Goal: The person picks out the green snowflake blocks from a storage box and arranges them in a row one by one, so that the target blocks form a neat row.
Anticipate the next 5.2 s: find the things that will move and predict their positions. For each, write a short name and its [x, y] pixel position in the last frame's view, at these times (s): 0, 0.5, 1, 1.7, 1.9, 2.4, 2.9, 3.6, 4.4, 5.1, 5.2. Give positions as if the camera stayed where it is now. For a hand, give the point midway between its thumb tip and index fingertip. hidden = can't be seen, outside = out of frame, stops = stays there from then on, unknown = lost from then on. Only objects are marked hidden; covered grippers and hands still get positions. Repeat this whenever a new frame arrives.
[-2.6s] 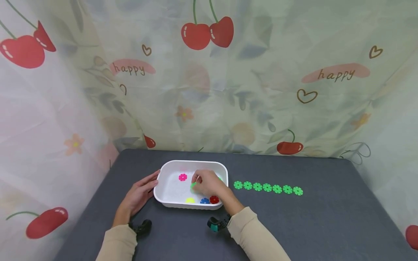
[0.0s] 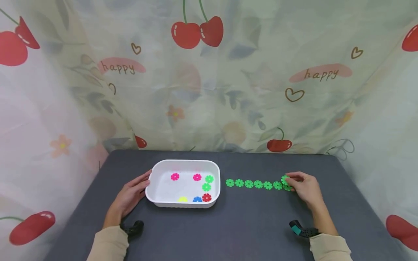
green snowflake block: [285, 180] [297, 185] stops
right hand: [282, 174] [293, 180] [296, 177] [279, 161] [270, 159] [248, 160] [226, 162] unknown

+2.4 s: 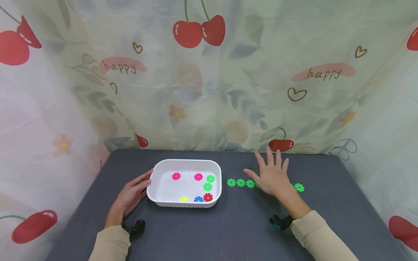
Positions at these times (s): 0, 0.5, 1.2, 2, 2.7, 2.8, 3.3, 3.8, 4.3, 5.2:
green snowflake block: [208, 187] [208, 187] [208, 187] [208, 187] [208, 187] [208, 187] [201, 186] [194, 185] [189, 184] [184, 175]
right hand: [250, 160] [228, 162] unknown

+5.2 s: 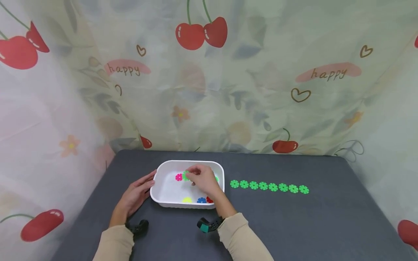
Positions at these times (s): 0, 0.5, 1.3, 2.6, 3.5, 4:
green snowflake block: [185, 175] [204, 165] [240, 165] [300, 178] [314, 190] [313, 191]
right hand: [187, 172] [205, 162] [240, 162] [298, 173] [311, 184] [310, 180]

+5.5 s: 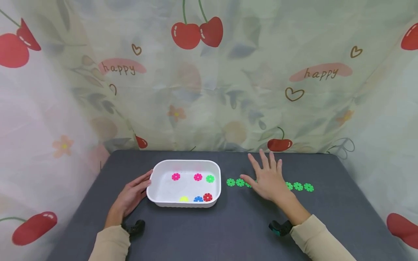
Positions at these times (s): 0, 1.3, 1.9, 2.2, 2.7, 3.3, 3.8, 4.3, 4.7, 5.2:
green snowflake block: [210, 178] [210, 178] [210, 178] [210, 178] [210, 178] [210, 178] [185, 184] [185, 185] [185, 187] [183, 177]
right hand: [245, 164] [188, 172] [181, 173] [181, 174] [176, 177] [177, 173] [180, 179] [184, 183] [183, 185] [180, 177]

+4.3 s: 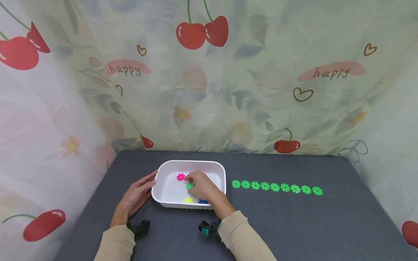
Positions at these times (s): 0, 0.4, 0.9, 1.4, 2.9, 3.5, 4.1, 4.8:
green snowflake block: [189, 186] [190, 187] [188, 178] [200, 171] [260, 173] [291, 178] [326, 187] [327, 191]
right hand: [188, 184] [188, 186] [185, 177] [198, 168] [259, 168] [289, 171] [324, 181] [324, 185]

